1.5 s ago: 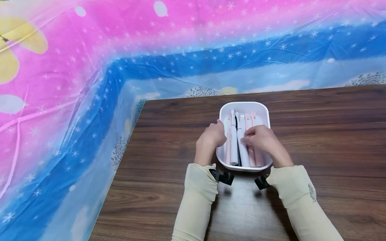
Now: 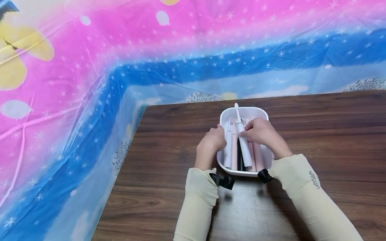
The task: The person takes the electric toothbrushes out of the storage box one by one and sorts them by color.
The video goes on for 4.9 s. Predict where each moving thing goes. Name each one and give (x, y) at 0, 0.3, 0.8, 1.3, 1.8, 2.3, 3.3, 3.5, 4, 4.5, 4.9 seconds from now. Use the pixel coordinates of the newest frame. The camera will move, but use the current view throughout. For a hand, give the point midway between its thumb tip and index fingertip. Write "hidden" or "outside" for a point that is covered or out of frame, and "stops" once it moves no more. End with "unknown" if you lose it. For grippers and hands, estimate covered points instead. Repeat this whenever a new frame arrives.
white electric toothbrush: (243, 139) (244, 136) (247, 130) (251, 124) (254, 119) (258, 115) (272, 105) (278, 101) (293, 92) (297, 97) (297, 100)
right hand: (236, 134) (237, 132) (239, 124) (244, 119) (247, 115) (251, 112) (264, 102) (269, 99) (284, 92) (288, 98) (289, 100)

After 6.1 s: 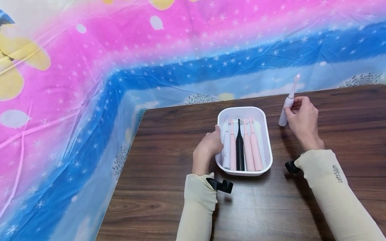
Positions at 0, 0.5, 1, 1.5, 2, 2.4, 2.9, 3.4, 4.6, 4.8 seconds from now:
right hand: (282, 104) (282, 105) (286, 101) (289, 97) (280, 95) (263, 100) (249, 104) (241, 109) (232, 123) (230, 125)

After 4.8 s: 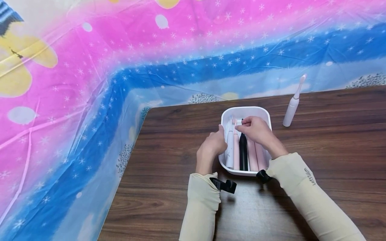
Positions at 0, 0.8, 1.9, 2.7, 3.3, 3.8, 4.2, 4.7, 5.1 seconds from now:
white electric toothbrush with gray markings: (230, 143) (230, 143) (230, 143) (229, 142) (228, 141) (229, 138) (233, 134) (237, 129) (245, 123)
right hand: (234, 125) (228, 130) (227, 126) (224, 129) (221, 136) (223, 132) (228, 127) (231, 121) (240, 117)

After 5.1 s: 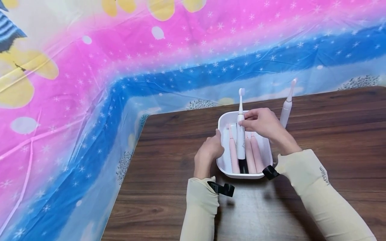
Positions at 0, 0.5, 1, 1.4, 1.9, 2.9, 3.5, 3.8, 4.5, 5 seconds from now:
white electric toothbrush with gray markings: (241, 127) (253, 116) (271, 108) (287, 104) (299, 104) (301, 106) stops
right hand: (235, 121) (246, 112) (264, 105) (278, 101) (290, 102) (294, 104) (293, 107) (294, 107) (295, 111) (290, 119)

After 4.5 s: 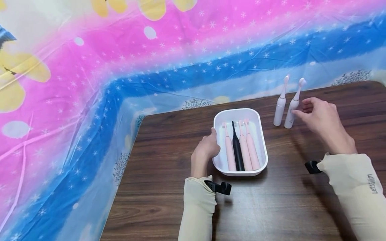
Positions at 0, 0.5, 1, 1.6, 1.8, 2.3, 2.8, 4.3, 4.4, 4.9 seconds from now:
right hand: (288, 108) (284, 116) (264, 121) (242, 124) (236, 127) (226, 133) (223, 140) (219, 144) (220, 144) (217, 142)

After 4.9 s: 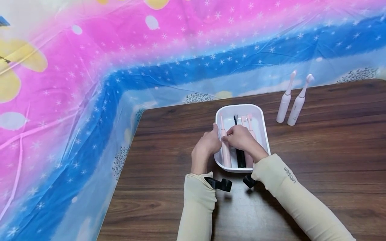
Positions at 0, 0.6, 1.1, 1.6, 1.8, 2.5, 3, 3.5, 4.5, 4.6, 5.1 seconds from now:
pink electric toothbrush: (225, 142) (226, 138) (231, 128) (244, 113) (251, 108) (267, 100) (279, 96) (279, 104) (280, 111) stops
right hand: (219, 138) (220, 132) (227, 123) (239, 110) (245, 106) (261, 98) (273, 96) (274, 104) (274, 112) stops

